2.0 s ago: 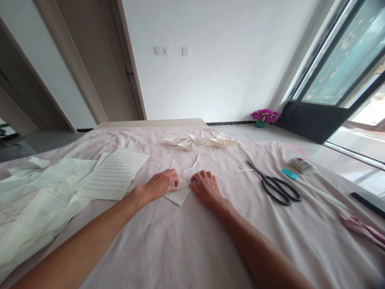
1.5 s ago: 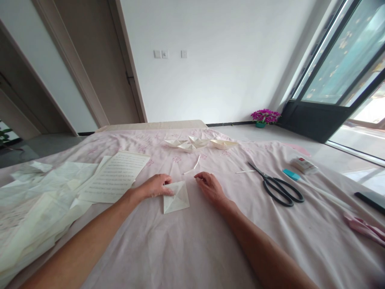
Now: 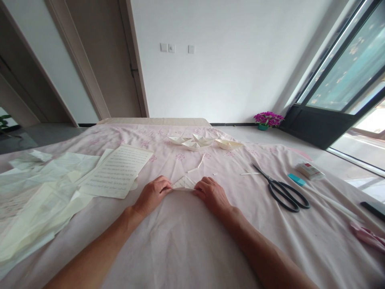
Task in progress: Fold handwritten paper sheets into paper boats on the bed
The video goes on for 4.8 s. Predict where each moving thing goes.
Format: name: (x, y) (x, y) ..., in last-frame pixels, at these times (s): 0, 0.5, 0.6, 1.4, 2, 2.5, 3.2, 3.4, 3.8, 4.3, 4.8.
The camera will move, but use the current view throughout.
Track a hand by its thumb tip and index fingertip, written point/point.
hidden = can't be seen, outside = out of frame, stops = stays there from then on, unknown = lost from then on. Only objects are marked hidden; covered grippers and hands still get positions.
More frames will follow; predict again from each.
left hand: (171, 189)/(172, 191) (172, 186)/(171, 189) (172, 185)/(171, 189) (173, 186)/(172, 188) (170, 186)/(172, 188) (168, 188)/(170, 189) (174, 193)/(191, 185) (180, 197)/(191, 186) (183, 202)/(191, 189) (181, 203)/(189, 191) (179, 205)/(187, 192)
right hand: (194, 191)/(196, 192) (195, 184)/(198, 189) (194, 183)/(197, 189) (194, 184)/(198, 186) (194, 184)/(196, 185) (192, 184)/(194, 184) (192, 183)/(194, 182) (195, 182)/(198, 182) (203, 181)/(204, 178) (199, 187)/(199, 176) (205, 188)/(200, 177)

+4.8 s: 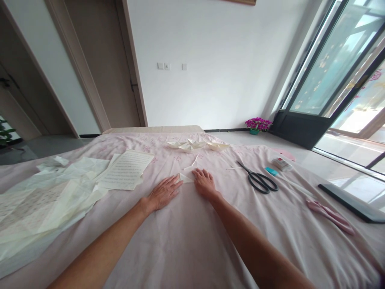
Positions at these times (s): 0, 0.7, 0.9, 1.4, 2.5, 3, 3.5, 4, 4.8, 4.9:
folded cream paper: (186, 177) (181, 179) (180, 180) (177, 171) (181, 169) (181, 169) (181, 171) (180, 174) (181, 181) (181, 181)
left hand: (177, 192)/(183, 183) (174, 186)/(175, 171) (175, 178)/(177, 175) (172, 171)/(170, 164) (179, 176)/(179, 163) (179, 176)/(179, 164) (180, 176)/(180, 164) (176, 176)/(181, 167) (174, 183)/(182, 178) (175, 185)/(183, 180)
right hand: (197, 180)/(194, 172) (192, 182)/(190, 179) (193, 179)/(191, 179) (184, 171)/(184, 162) (183, 171)/(179, 164) (183, 172)/(179, 170) (185, 175)/(182, 163) (185, 175)/(181, 165) (186, 184)/(181, 181) (186, 186)/(181, 182)

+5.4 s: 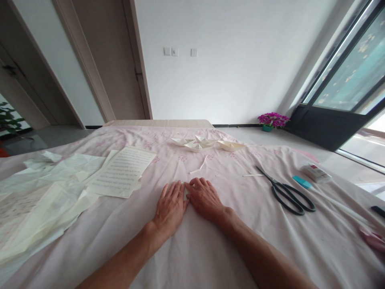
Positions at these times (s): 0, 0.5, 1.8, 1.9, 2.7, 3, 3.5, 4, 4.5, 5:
folded cream paper: (185, 193) (185, 194) (185, 188) (186, 189) (185, 177) (183, 179) (180, 180) (179, 185) (180, 182) (181, 181)
left hand: (186, 199)/(185, 185) (186, 199)/(185, 183) (181, 185)/(185, 181) (181, 185)/(185, 180) (163, 173)/(169, 173) (162, 173)/(168, 174) (163, 175)/(169, 172) (164, 175)/(171, 175) (174, 179)/(177, 174) (175, 180)/(178, 176)
right hand: (189, 196)/(185, 188) (190, 193)/(185, 181) (189, 184)/(185, 183) (190, 183)/(186, 183) (209, 171)/(204, 174) (206, 174)/(203, 172) (183, 192)/(181, 189) (184, 190)/(189, 193) (186, 187)/(189, 187) (186, 185)/(189, 184)

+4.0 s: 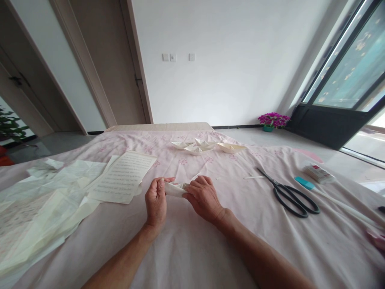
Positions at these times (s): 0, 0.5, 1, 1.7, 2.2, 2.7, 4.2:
folded cream paper: (179, 189) (180, 186) (180, 186) (181, 186) (185, 179) (176, 184) (177, 188)
left hand: (163, 180)/(170, 180) (173, 184)/(177, 179) (175, 184)/(178, 181) (177, 185)/(180, 184) (182, 188)/(183, 181) (179, 183)/(180, 177) (175, 184)/(177, 178)
right hand: (184, 195)/(188, 197) (185, 192)/(189, 192) (186, 189)/(189, 188) (187, 188)/(189, 188) (192, 185)/(193, 187) (184, 195)/(181, 194) (190, 185)/(189, 191)

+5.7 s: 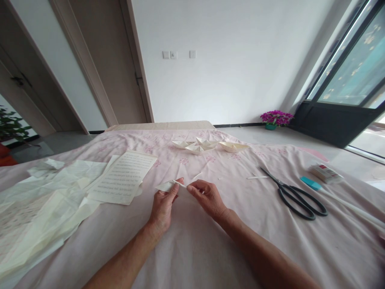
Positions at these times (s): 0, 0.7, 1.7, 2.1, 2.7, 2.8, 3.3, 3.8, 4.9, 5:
folded cream paper: (177, 186) (176, 194) (178, 191) (182, 191) (181, 192) (180, 194) (186, 181) (184, 181) stops
left hand: (179, 185)/(180, 181) (174, 180)/(178, 182) (174, 177)/(174, 174) (178, 183)/(176, 174) (182, 194)/(181, 181) (181, 193)/(180, 181) (182, 186)/(180, 182) (181, 185)/(176, 183) (185, 185)/(179, 186) (185, 185)/(180, 185)
right hand: (190, 187)/(188, 193) (183, 189)/(188, 199) (188, 196)/(181, 186) (189, 188)/(186, 183) (190, 191)/(186, 190) (188, 193)/(184, 192) (193, 186)/(190, 183) (191, 186)/(187, 180) stops

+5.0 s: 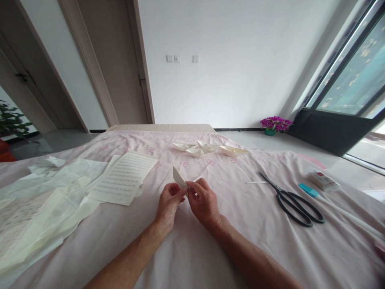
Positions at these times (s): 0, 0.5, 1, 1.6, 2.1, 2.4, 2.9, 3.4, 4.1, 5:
left hand: (186, 187)/(181, 188) (190, 181)/(188, 185) (184, 181)/(184, 187) (184, 181)/(184, 184) (185, 182)/(185, 183) (187, 182)/(188, 180) (188, 180)/(190, 178) (185, 179)/(187, 178) (187, 183)/(187, 179) (177, 175)/(181, 178)
right hand: (191, 190)/(186, 183) (190, 187)/(186, 183) (187, 181)/(184, 187) (189, 181)/(192, 187) (187, 182)/(189, 186) (189, 179)/(189, 184) (190, 178)/(189, 182) (188, 185)/(185, 181) stops

